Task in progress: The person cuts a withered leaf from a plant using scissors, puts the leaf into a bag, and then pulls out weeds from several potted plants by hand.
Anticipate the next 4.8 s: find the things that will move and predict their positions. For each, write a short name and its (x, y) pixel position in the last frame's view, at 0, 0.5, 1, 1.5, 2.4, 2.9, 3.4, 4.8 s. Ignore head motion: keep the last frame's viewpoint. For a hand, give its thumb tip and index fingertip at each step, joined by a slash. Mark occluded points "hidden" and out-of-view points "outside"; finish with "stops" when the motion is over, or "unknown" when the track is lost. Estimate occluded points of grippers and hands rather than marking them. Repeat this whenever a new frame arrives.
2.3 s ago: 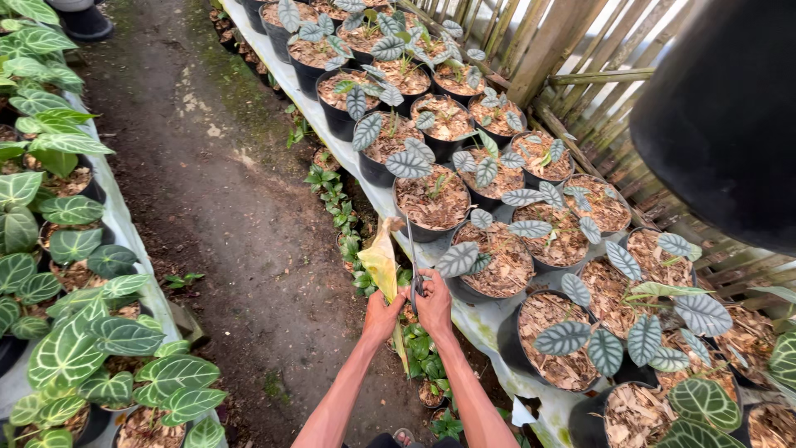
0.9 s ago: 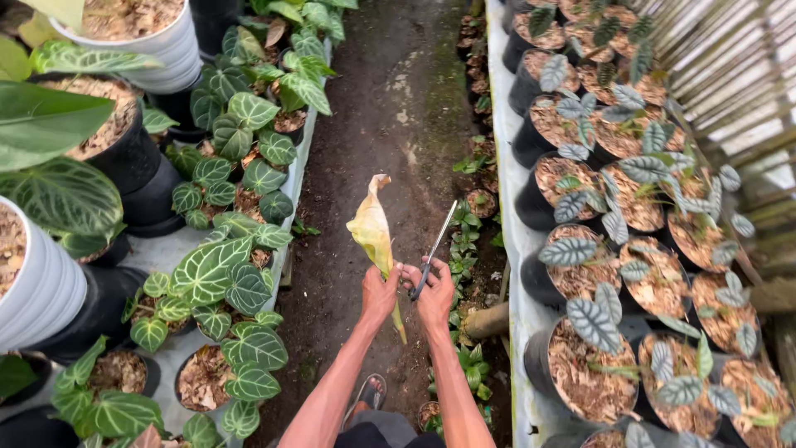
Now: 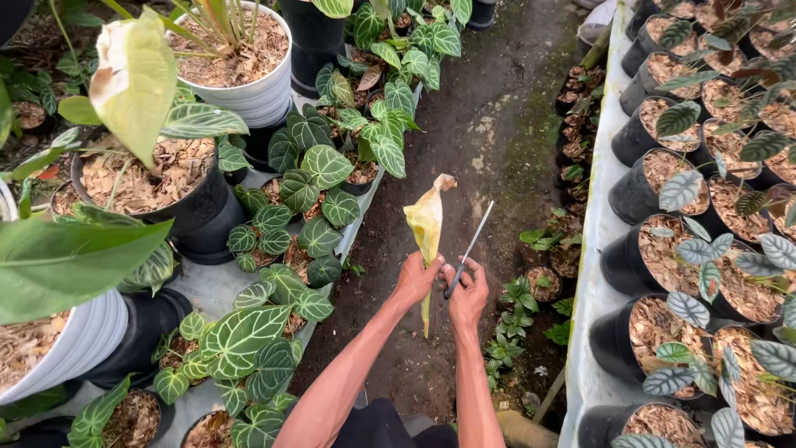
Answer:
withered yellow leaf: (427, 225) (438, 171) (493, 105) (526, 39) outside outside outside outside
black-handled scissors: (465, 258) (470, 194) (533, 123) (558, 63) outside outside outside outside
left hand: (441, 257)/(438, 262) (450, 199)/(448, 206) (508, 126)/(503, 140) (536, 57)/(529, 71) outside outside outside outside
right hand: (447, 267)/(459, 258) (459, 201)/(464, 196) (525, 127)/(525, 128) (549, 64)/(550, 68) outside outside outside outside

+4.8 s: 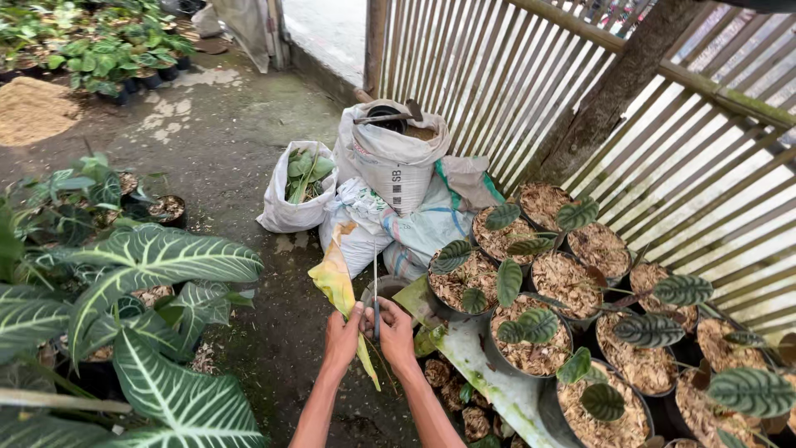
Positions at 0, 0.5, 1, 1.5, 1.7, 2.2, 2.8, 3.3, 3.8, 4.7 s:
withered yellow leaf: (335, 281) (310, 270) (312, 206) (324, 146) (333, 131) (309, 98) (305, 114) (306, 139) (300, 147) (315, 140)
black-handled scissors: (376, 299) (358, 282) (355, 218) (365, 170) (360, 158) (333, 121) (326, 124) (325, 145) (324, 157) (320, 152)
left hand: (359, 303)/(360, 323) (334, 287)/(336, 309) (334, 219)/(337, 236) (340, 163)/(340, 178) (344, 147)/(342, 162) (318, 114)/(311, 130) (310, 129)/(304, 141) (312, 153)/(308, 161) (308, 161)/(304, 168) (301, 141)/(293, 145)
right hand: (368, 310)/(368, 300) (349, 292)/(355, 284) (349, 223)/(353, 219) (360, 170)/(367, 171) (354, 157)/(360, 159) (327, 117)/(337, 122) (321, 123)/(327, 127) (320, 144)/(326, 148) (319, 156)/(326, 159) (316, 149)/(320, 153)

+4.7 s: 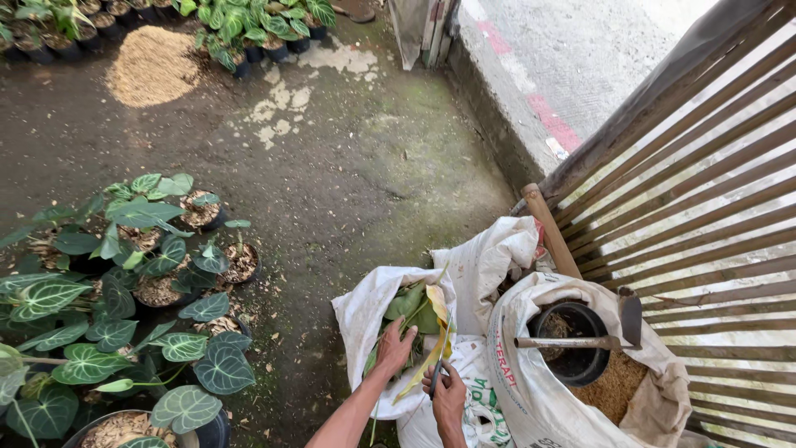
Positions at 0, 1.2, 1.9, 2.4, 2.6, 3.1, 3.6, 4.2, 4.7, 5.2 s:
black-handled scissors: (438, 366) (208, 353) outside outside outside outside hidden hidden hidden hidden
left hand: (415, 328)/(400, 315) (194, 387)/(198, 375) outside outside outside outside unknown
right hand: (433, 367)/(437, 359) (199, 371)/(204, 357) outside outside outside outside unknown

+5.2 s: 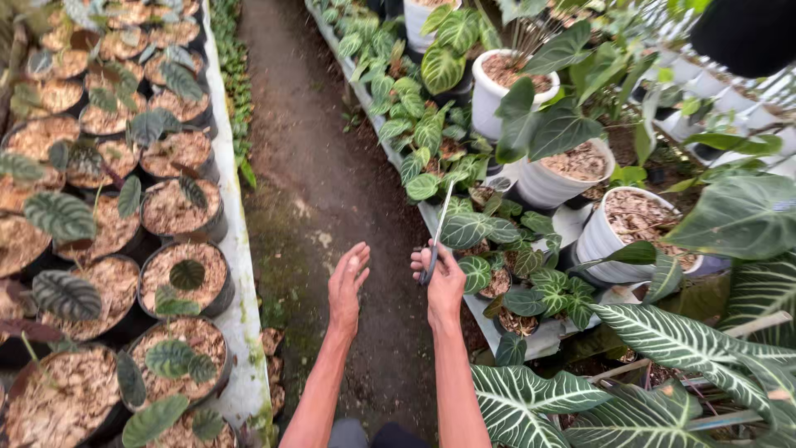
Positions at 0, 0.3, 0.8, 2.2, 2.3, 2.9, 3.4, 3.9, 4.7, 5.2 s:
black-handled scissors: (435, 243) (428, 218) (389, 153) (324, 54) (317, 40) (300, 5) outside outside outside outside
left hand: (353, 256)/(361, 243) (359, 228)/(366, 220) (345, 163)/(346, 163) (309, 57)/(307, 55) (297, 47)/(295, 45) (277, 13)/(280, 17) outside outside outside outside
right hand: (424, 250)/(429, 241) (420, 225)/(423, 218) (383, 157)/(385, 155) (321, 53)/(321, 59) (312, 40)/(313, 46) (295, 4)/(297, 10) outside outside outside outside

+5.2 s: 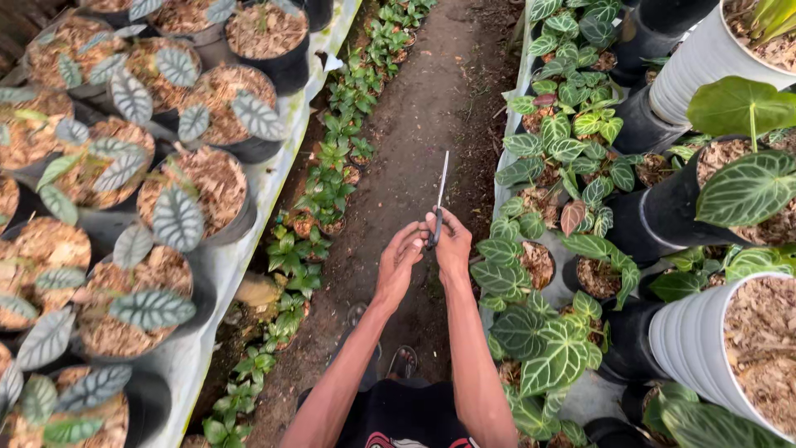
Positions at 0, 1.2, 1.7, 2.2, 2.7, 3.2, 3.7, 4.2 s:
black-handled scissors: (438, 209) (456, 16) outside outside outside outside (453, 51) (450, 82)
left hand: (417, 242)/(416, 224) (413, 8)/(413, 5) outside outside outside outside (447, 26)/(450, 29) (448, 60)/(451, 62)
right hand: (430, 214)/(433, 208) (450, 17)/(451, 24) outside outside outside outside (449, 56)/(455, 54) (447, 88)/(450, 89)

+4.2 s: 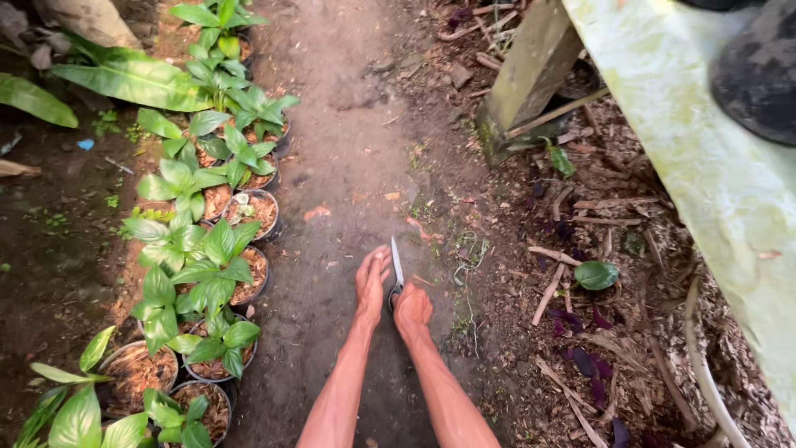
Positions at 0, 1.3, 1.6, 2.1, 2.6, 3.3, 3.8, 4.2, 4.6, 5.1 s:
left hand: (378, 253)/(386, 244) (433, 271)/(439, 262) (440, 279)/(440, 266) (438, 298)/(436, 282) (430, 298)/(428, 280) (444, 290)/(446, 282) (479, 313)/(481, 296) (517, 353)/(523, 336) (532, 385)/(543, 366) (544, 391)/(553, 359)
right hand: (397, 297)/(405, 291) (459, 261)/(465, 252) (468, 257)/(469, 253) (460, 294)/(462, 281) (448, 279)/(449, 276) (452, 294)/(454, 283) (496, 308)/(495, 301) (559, 349)/(561, 346) (577, 369)/(580, 368) (575, 387)/(580, 382)

